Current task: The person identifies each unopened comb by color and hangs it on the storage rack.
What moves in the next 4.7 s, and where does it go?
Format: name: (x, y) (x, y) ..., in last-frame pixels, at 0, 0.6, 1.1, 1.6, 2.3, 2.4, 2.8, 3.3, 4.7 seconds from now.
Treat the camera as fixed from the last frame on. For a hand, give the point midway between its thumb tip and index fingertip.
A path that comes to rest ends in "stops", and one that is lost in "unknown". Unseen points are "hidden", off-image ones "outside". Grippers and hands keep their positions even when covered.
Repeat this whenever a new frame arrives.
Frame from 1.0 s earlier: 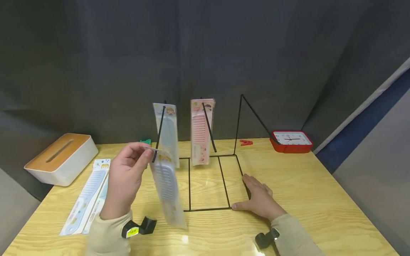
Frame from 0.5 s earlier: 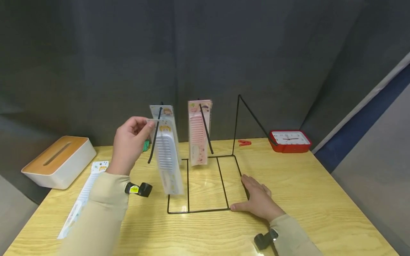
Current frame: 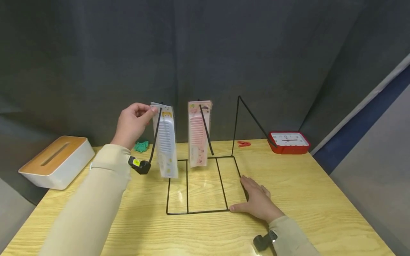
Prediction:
packaged blue comb: hidden hidden (118, 193) (126, 207) (143, 192) (148, 197) (158, 195) (157, 189) (165, 144)
left hand: (160, 111) (132, 152) (131, 167) (139, 170) (150, 168) (157, 168) (157, 162) (158, 161) (168, 115)

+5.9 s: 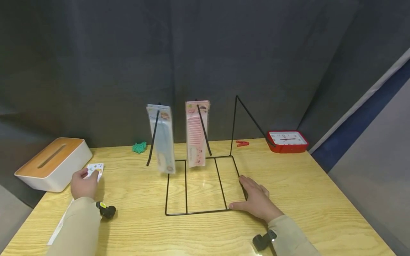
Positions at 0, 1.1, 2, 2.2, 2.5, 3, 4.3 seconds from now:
packaged blue comb: hidden (96, 198) (109, 203) (115, 199) (132, 200) (151, 193) hidden

